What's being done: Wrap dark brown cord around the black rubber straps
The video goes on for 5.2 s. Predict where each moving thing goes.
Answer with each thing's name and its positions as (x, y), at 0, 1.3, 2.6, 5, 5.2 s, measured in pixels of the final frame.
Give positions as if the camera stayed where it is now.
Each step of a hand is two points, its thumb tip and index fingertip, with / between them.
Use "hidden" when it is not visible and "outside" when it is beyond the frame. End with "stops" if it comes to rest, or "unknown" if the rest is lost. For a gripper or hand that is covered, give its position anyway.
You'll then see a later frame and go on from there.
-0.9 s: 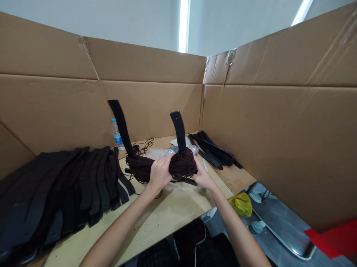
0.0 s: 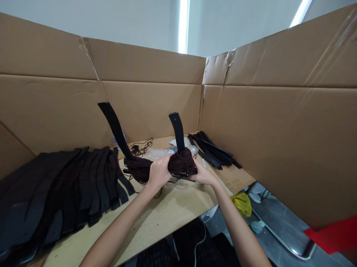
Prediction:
dark brown cord bundle: (162, 168) (162, 166) (162, 169) (49, 20) (11, 7)
taped black strap winding frame: (163, 177) (165, 177) (163, 177) (172, 177) (174, 178)
left hand: (168, 168)/(173, 155) (170, 164)/(173, 153) (176, 177)/(180, 152) (98, 36)/outside (78, 11)/outside
right hand: (189, 177)/(183, 159) (186, 181)/(183, 150) (177, 174)/(175, 155) (183, 157)/(179, 157) (189, 157)/(185, 157)

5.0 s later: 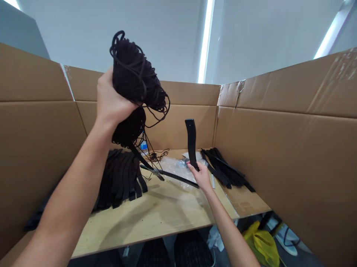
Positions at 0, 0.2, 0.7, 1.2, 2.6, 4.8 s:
dark brown cord bundle: (134, 90) (124, 88) (137, 105) (151, 116) (159, 105) hidden
taped black strap winding frame: (177, 177) (179, 178) (183, 181) (187, 183) (188, 176) (192, 172)
left hand: (149, 94)/(133, 71) (144, 87)/(124, 73) (148, 101)/(139, 91) (164, 114)/(157, 107) (165, 106)/(161, 98) unknown
right hand: (188, 162)/(186, 163) (192, 163)/(190, 164) (201, 161)/(198, 160) (207, 162)/(205, 163) (200, 159)/(201, 163) (178, 173)/(177, 178)

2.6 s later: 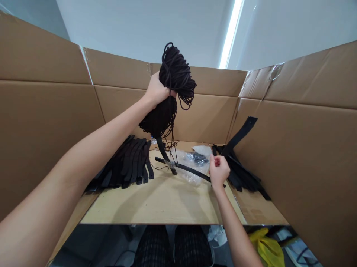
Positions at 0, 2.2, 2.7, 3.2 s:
dark brown cord bundle: (169, 90) hidden (123, 84) (131, 127)
taped black strap winding frame: (195, 172) (199, 168) (200, 177) (207, 180)
right hand: (210, 156)/(210, 160) (184, 167)/(182, 171) (185, 180)/(187, 183) (194, 188)/(198, 191)

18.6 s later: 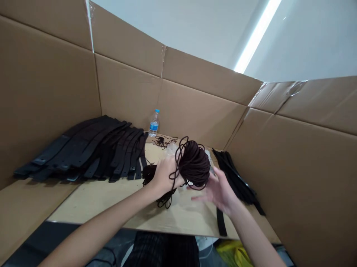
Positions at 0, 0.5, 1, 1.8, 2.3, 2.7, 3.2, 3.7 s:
dark brown cord bundle: (178, 166) (173, 170) (178, 138) (179, 112) (189, 124) (191, 135) (193, 141) (193, 142)
right hand: (208, 167)/(192, 169) (176, 158)/(182, 162) (190, 125)/(185, 116) (194, 106)/(192, 100) (201, 122)/(199, 118) (200, 132)/(200, 130) (202, 138)/(202, 138) (204, 139)/(202, 141)

